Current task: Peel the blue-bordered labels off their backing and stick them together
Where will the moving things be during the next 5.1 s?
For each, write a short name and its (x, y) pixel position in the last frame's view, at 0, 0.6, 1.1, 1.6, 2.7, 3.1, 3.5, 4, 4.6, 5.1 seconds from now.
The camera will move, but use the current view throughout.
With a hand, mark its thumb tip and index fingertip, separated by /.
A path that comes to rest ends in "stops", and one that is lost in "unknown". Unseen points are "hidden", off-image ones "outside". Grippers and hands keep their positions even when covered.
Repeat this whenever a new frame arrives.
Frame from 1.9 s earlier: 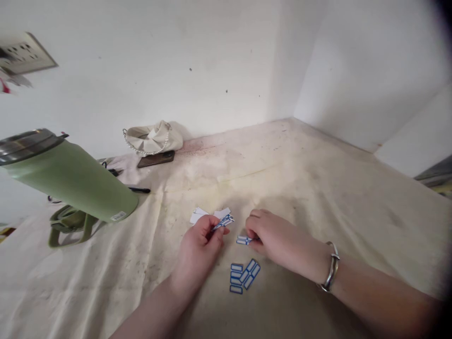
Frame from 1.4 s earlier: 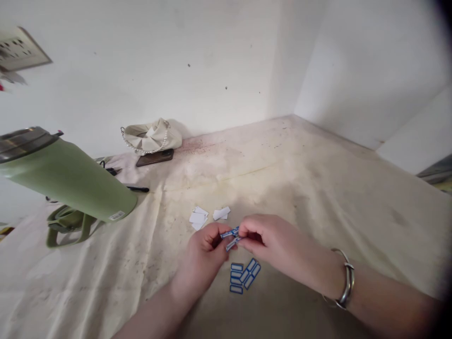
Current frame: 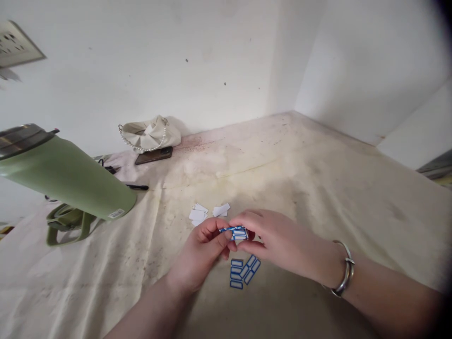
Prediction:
stack of blue-bordered labels: (232, 229) (218, 213) (229, 223) (232, 231) (228, 229) (232, 232) (228, 222) (222, 218) (234, 233) (237, 235)
two-by-two blue-bordered label piece: (250, 269) (249, 270) (233, 252) (234, 240) hidden hidden (265, 238) (268, 234) (237, 241) (240, 242)
left hand: (235, 232)/(236, 237) (216, 216)/(216, 219) (229, 226)/(228, 229) (237, 235)/(237, 239) (224, 231)/(228, 230) (228, 237)/(234, 237) (227, 228)/(229, 231) (222, 222)/(223, 224) (240, 240)/(241, 241) (240, 241)/(242, 244)
right hand: (242, 245)/(231, 232) (255, 267)/(248, 258) (243, 252)/(249, 260) (244, 234)/(252, 241) (245, 223)/(244, 219) (243, 232)/(243, 235) (251, 221)/(248, 220) (274, 233)/(270, 234) (247, 238)/(257, 246) (248, 234)/(247, 233)

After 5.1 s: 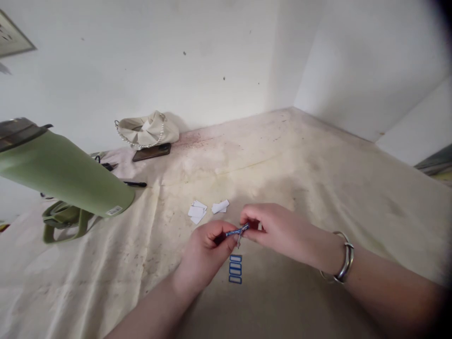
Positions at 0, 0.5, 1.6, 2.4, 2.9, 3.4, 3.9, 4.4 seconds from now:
stack of blue-bordered labels: (236, 231) (233, 227) (218, 212) (228, 225) (232, 227) (236, 235) (238, 236) (234, 233)
blue-bordered label strip: (235, 268) (235, 268) (235, 269) (234, 228) (240, 240) (241, 237) hidden hidden
left hand: (239, 237)/(241, 240) (228, 232)/(233, 230) (217, 214)/(218, 217) (231, 230)/(233, 231) (234, 231)/(236, 232) (235, 238)/(241, 240) (234, 241)/(239, 238) (233, 239)/(236, 232)
right hand: (246, 231)/(246, 229) (246, 227)/(243, 225) (243, 267)/(233, 262) (242, 228)/(244, 239) (247, 244)/(258, 246) (247, 236)/(249, 232) (243, 242)/(243, 236) (248, 238)/(251, 236)

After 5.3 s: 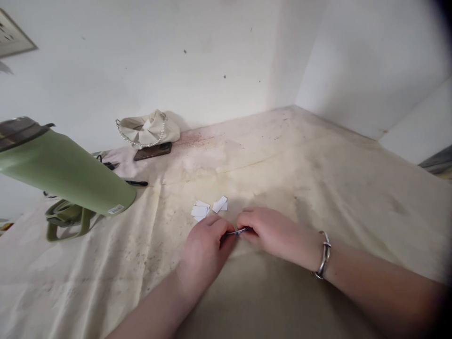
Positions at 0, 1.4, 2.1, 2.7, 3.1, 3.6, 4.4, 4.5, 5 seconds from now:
stack of blue-bordered labels: (236, 232) (175, 194) (178, 195) (182, 195) (203, 203) (206, 203) (229, 226) stops
blue-bordered label strip: hidden (195, 212) (204, 233) (214, 236) (232, 237) (233, 238) (234, 235) stops
left hand: (232, 235)/(234, 240) (177, 197)/(178, 199) (179, 200)/(180, 202) (183, 200)/(184, 202) (202, 208)/(203, 211) (206, 206)/(205, 210) (236, 235)/(233, 235) (236, 233)/(233, 235) (235, 231)/(231, 233)
right hand: (244, 235)/(248, 239) (200, 221)/(201, 214) (204, 241)/(201, 234) (217, 232)/(207, 235) (238, 226)/(227, 222) (241, 237)/(243, 239) (237, 224)/(237, 220) (237, 222)/(239, 219) (236, 221)/(233, 217)

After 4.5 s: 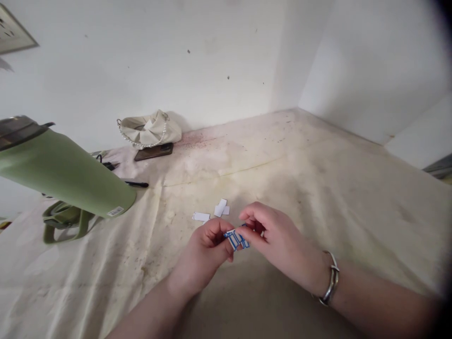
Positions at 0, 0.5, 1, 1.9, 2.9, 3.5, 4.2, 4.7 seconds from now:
stack of blue-bordered labels: (233, 232) (231, 232) (229, 230) (219, 216) (222, 218) (222, 219) (229, 230) (227, 226)
blue-bordered label strip: (239, 241) (239, 241) (239, 243) (239, 245) (251, 296) (250, 302) (234, 235) (236, 225)
left hand: (240, 240)/(236, 242) (239, 238)/(235, 240) (233, 233)/(234, 235) (223, 221)/(221, 223) (223, 223)/(224, 222) (223, 224)/(224, 224) (238, 237)/(234, 239) (234, 231)/(230, 234)
right hand: (241, 228)/(243, 226) (240, 227)/(236, 223) (240, 226)/(237, 227) (248, 247)/(244, 244) (255, 302)/(245, 278) (252, 294)/(253, 298) (241, 233)/(251, 241) (244, 227)/(253, 232)

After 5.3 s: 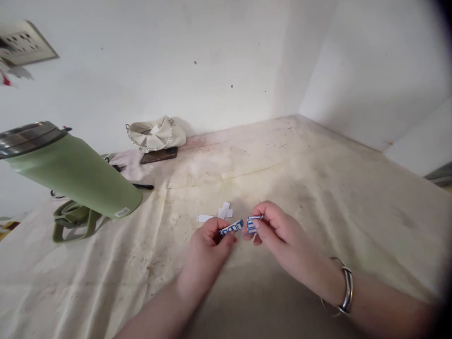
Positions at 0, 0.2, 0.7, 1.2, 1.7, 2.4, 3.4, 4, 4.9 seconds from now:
stack of blue-bordered labels: (231, 228) (231, 237) (229, 230) (236, 240) (234, 244) (234, 243) (238, 242) (236, 241) (236, 235)
blue-bordered label strip: (254, 224) (250, 228) (247, 233) (240, 245) hidden hidden hidden hidden hidden
left hand: (232, 232)/(233, 234) (231, 240)/(235, 240) (230, 236)/(234, 237) (236, 246)/(245, 247) (233, 247)/(241, 248) (231, 247)/(234, 250) (229, 246)/(237, 244) (229, 246)/(236, 243) (203, 215)/(204, 212)
right hand: (254, 221)/(250, 224) (252, 223)/(250, 227) (250, 228)/(251, 233) (248, 244)/(250, 248) (245, 245)/(246, 250) (242, 255)/(233, 226) (243, 251)/(235, 238) (243, 246)/(232, 230) (244, 237)/(244, 241)

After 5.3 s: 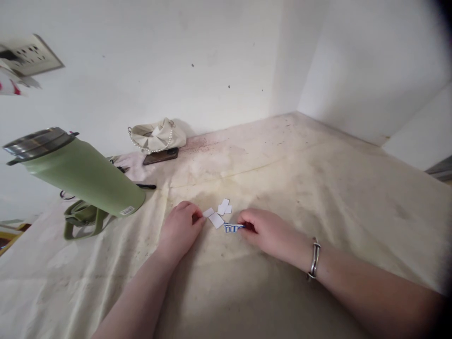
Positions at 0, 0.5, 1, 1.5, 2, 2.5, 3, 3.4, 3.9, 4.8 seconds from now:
stack of blue-bordered labels: (235, 227) (233, 224) (227, 220) (234, 229) (200, 202) (203, 202) (212, 207) (226, 222) (231, 226) (236, 230)
white-backed label piece: (216, 220) (216, 220) (216, 220) (216, 220) (216, 220) (234, 221) (238, 226) (232, 229) (232, 233) (233, 234)
left hand: (202, 218)/(201, 220) (220, 218)/(221, 212) (226, 221)/(224, 222) (232, 229)/(233, 232) (199, 202)/(198, 203) (203, 204)/(202, 206) (211, 208)/(210, 212) (229, 225)/(229, 229) (234, 230)/(233, 234) (230, 226)/(233, 236)
right hand: (241, 229)/(242, 231) (240, 228)/(244, 232) (235, 241)/(229, 220) (232, 241)/(225, 228) (238, 222)/(234, 219) (240, 229)/(231, 211) (240, 227)/(239, 231) (237, 231)/(232, 235) (240, 233)/(246, 239) (239, 231)/(244, 234)

